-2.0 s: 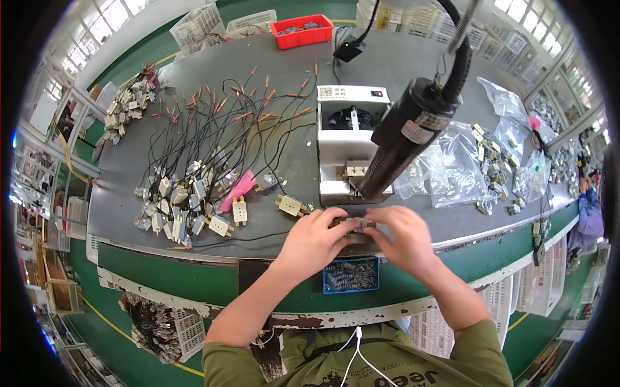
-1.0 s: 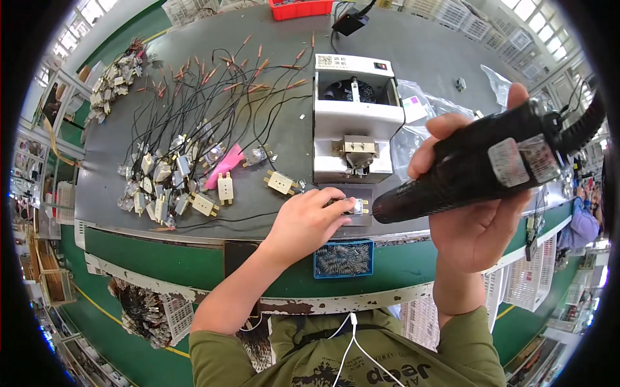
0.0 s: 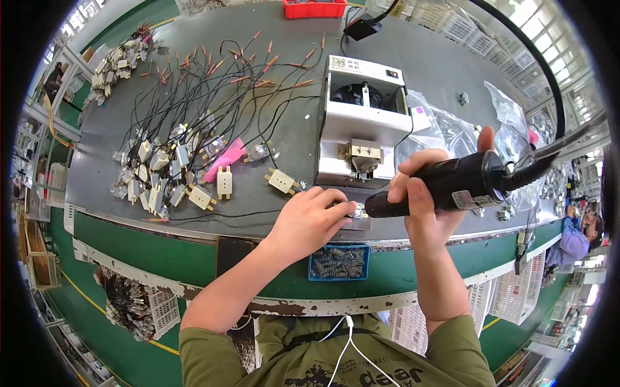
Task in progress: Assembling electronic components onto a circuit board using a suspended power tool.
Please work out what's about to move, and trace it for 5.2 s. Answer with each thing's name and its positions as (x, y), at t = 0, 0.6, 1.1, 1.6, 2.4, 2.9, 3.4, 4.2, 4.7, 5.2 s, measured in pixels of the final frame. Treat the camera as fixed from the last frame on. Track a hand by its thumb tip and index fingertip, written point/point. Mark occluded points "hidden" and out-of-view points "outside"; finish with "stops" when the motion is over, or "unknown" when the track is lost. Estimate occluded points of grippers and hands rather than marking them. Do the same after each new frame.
black electric screwdriver: (441, 187) (434, 187) (430, 192) (440, 183) (444, 197) (414, 182) (417, 183) (437, 183) (450, 117) (450, 117)
round metal cap with black wire: (356, 211) (355, 211) (355, 211) (356, 210) (345, 211) (342, 209) (342, 211) (348, 212) (341, 248) (341, 243)
left hand: (347, 223)/(352, 208) (347, 222)/(350, 210) (347, 224)/(352, 211) (346, 224)/(353, 212) (343, 224)/(345, 204) (343, 221)/(339, 204) (345, 221)/(342, 203) (344, 221)/(347, 202) (333, 261)/(340, 241) (331, 256)/(340, 234)
right hand: (404, 182)/(479, 128) (392, 186)/(456, 119) (377, 195)/(456, 120) (406, 200)/(474, 107) (410, 193)/(499, 126) (365, 183)/(433, 115) (364, 184)/(432, 120) (398, 179)/(487, 119) (356, 220)/(359, 199) (383, 228)/(386, 219)

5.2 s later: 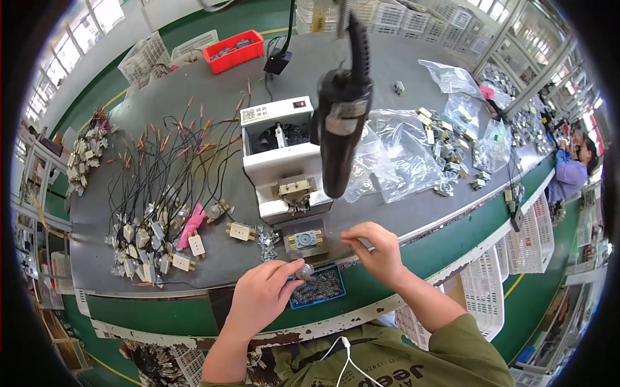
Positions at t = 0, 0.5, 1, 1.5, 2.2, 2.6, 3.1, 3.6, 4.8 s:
black electric screwdriver: (340, 128) (340, 128) (340, 128) (340, 128) (340, 128) (354, 123) (385, 171) (377, 199) (381, 193)
round metal cap with black wire: (305, 271) (300, 265) (299, 267) (306, 263) (311, 261) (308, 237) (310, 239) (307, 238) (313, 236)
left hand: (300, 284)/(300, 263) (296, 277)/(295, 257) (296, 280)/(295, 261) (301, 277)/(301, 256) (305, 275)/(307, 252) (302, 250)/(304, 230) (304, 249)/(303, 232) (307, 249)/(305, 231) (313, 248)/(302, 239)
right hand: (344, 245)/(342, 237) (346, 270)/(342, 264) (330, 281)/(325, 276) (355, 218)/(353, 204) (326, 266)/(316, 233) (311, 168)/(350, 85) (339, 226)/(376, 84) (290, 246)/(374, 113) (303, 214)/(383, 124)

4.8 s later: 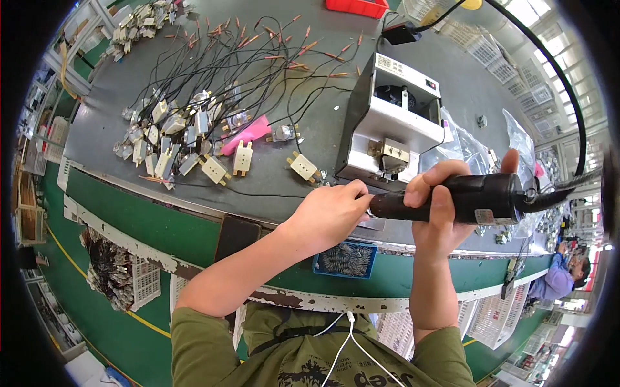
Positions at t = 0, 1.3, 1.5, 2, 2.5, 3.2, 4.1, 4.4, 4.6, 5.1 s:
black electric screwdriver: (453, 201) (438, 193) (438, 197) (436, 193) (485, 168) (478, 167) (474, 202) (470, 204) (466, 205) (464, 210)
left hand: (365, 220)/(358, 206) (359, 217)/(354, 201) (360, 218)/(355, 201) (359, 220)/(358, 201) (360, 219)/(368, 201) stops
right hand: (435, 186)/(511, 152) (385, 186)/(480, 122) (379, 188)/(464, 127) (382, 188)/(479, 128) (478, 148)/(536, 130) (456, 140)/(530, 126) (454, 187)/(523, 163) (447, 186)/(515, 161) (438, 189)/(506, 160) (424, 196)/(501, 162)

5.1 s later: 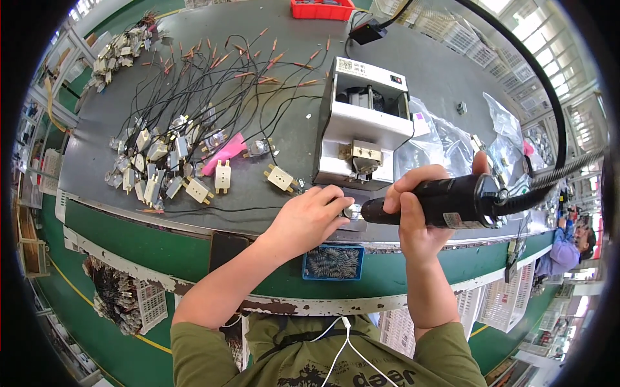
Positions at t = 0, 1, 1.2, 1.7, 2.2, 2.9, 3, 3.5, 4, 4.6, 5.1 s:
black electric screwdriver: (434, 203) (454, 182) (458, 159) (432, 130) (432, 130) (432, 130) (432, 130) (432, 130) (432, 130) (432, 130) (433, 118)
round metal cap with black wire: (352, 211) (356, 226) (260, 197) hidden hidden hidden hidden hidden hidden hidden hidden
switch body with brass terminals: (356, 213) (360, 228) (269, 198) hidden hidden hidden hidden hidden hidden hidden hidden
metal-capped switch with black wire: hidden hidden hidden hidden hidden (180, 159) (195, 181) (368, 274) (347, 210) (337, 211) (350, 213)
left hand: (346, 223)/(349, 204) (342, 240)/(353, 225) (239, 228)/(241, 207) (161, 309)/(154, 304) (215, 208)/(202, 172) (189, 162)/(181, 152) (200, 177)/(191, 174) (294, 227)/(314, 199) (280, 219)/(287, 205) (306, 223)/(312, 214) (339, 224)/(346, 210)
right hand: (395, 194)/(475, 148) (425, 172)/(484, 126) (444, 179)/(503, 147) (470, 194)/(505, 171) (402, 262)/(390, 225) (339, 257)/(328, 234) (319, 263)/(305, 234) (365, 282)/(347, 260) (351, 225)/(352, 204) (352, 225)/(349, 206) (387, 143)/(442, 88)

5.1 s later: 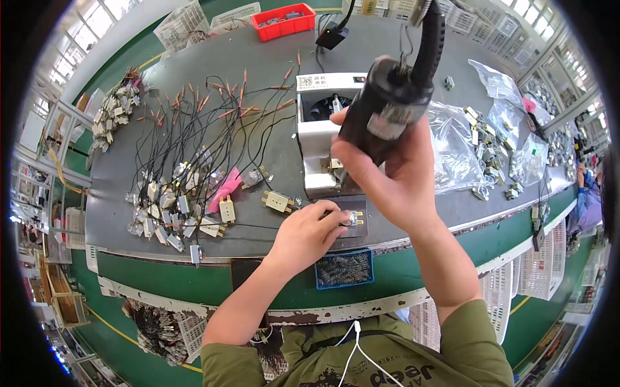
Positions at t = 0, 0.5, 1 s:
black electric screwdriver: (381, 118) (442, 186) (426, 198)
right hand: (348, 153)/(391, 79) (505, 209)/(468, 91) (384, 203)/(467, 125)

